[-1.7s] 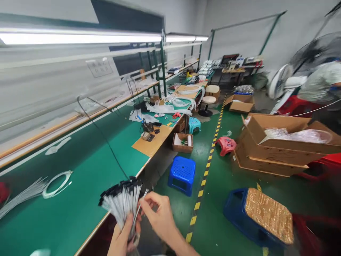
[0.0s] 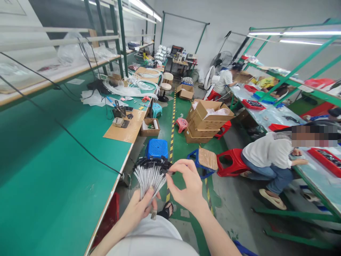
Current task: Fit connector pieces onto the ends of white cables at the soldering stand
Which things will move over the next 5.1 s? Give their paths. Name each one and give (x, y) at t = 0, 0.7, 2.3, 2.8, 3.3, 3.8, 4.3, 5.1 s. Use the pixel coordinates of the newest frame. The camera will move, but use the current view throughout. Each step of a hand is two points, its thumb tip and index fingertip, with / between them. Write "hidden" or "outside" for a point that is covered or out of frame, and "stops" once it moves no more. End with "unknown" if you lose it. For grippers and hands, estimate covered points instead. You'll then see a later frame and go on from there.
bundle of white cables with black connectors: (150, 178) (156, 176) (147, 186) (145, 190) (146, 188) (150, 189) (150, 190) (153, 187)
left hand: (156, 188)/(158, 200) (161, 184)/(162, 199) (157, 196)/(151, 202) (155, 201)/(150, 214) (156, 197)/(153, 203) (160, 201)/(157, 213) (159, 202)/(156, 215) (161, 199)/(158, 214)
right hand: (171, 175)/(169, 174) (177, 171)/(177, 170) (169, 189)/(171, 197) (179, 206)/(175, 208) (169, 200)/(173, 196) (169, 200)/(173, 196) (172, 200)/(177, 203) (173, 191)/(175, 195)

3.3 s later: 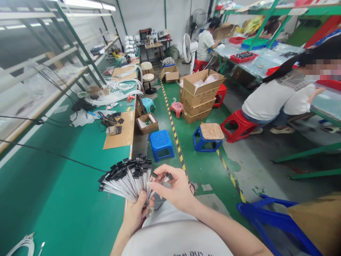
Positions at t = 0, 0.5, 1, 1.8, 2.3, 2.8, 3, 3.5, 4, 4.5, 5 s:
bundle of white cables with black connectors: (131, 183) (135, 183) (136, 184) (138, 180) (140, 177) (144, 178) (144, 178) (147, 177) (148, 175) (144, 176) (144, 179)
left hand: (145, 188)/(150, 192) (149, 190)/(156, 199) (146, 191)/(153, 202) (149, 187)/(156, 200) (151, 184)/(158, 191) (155, 183)/(158, 192) (154, 183)/(158, 193) (156, 182)/(162, 192) (157, 181)/(163, 196) (153, 182)/(159, 192) (154, 186)/(159, 195)
right hand: (146, 188)/(154, 182) (148, 187)/(155, 182) (155, 186)/(160, 187) (151, 178)/(157, 181) (160, 174)/(164, 177) (155, 178)/(159, 174) (158, 177)/(160, 175) (159, 172)/(162, 170) (160, 169)/(163, 170) (161, 176)/(166, 176) (166, 180)/(169, 183)

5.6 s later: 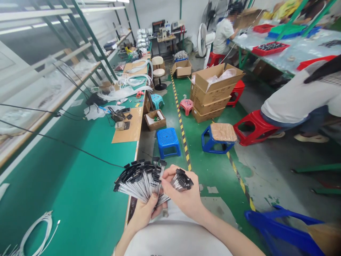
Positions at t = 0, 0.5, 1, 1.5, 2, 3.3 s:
bundle of white cables with black connectors: (147, 184) (146, 184) (146, 181) (146, 177) (145, 175) (148, 172)
left hand: (156, 191)/(163, 204) (157, 192)/(164, 205) (156, 190)/(163, 203) (157, 185)/(161, 198) (155, 182)/(161, 194) (158, 180)/(162, 191)
right hand: (160, 183)/(162, 184) (159, 181)/(164, 175) (161, 179)/(168, 183) (165, 184)/(164, 180) (158, 181)/(162, 180) (158, 178)/(163, 178)

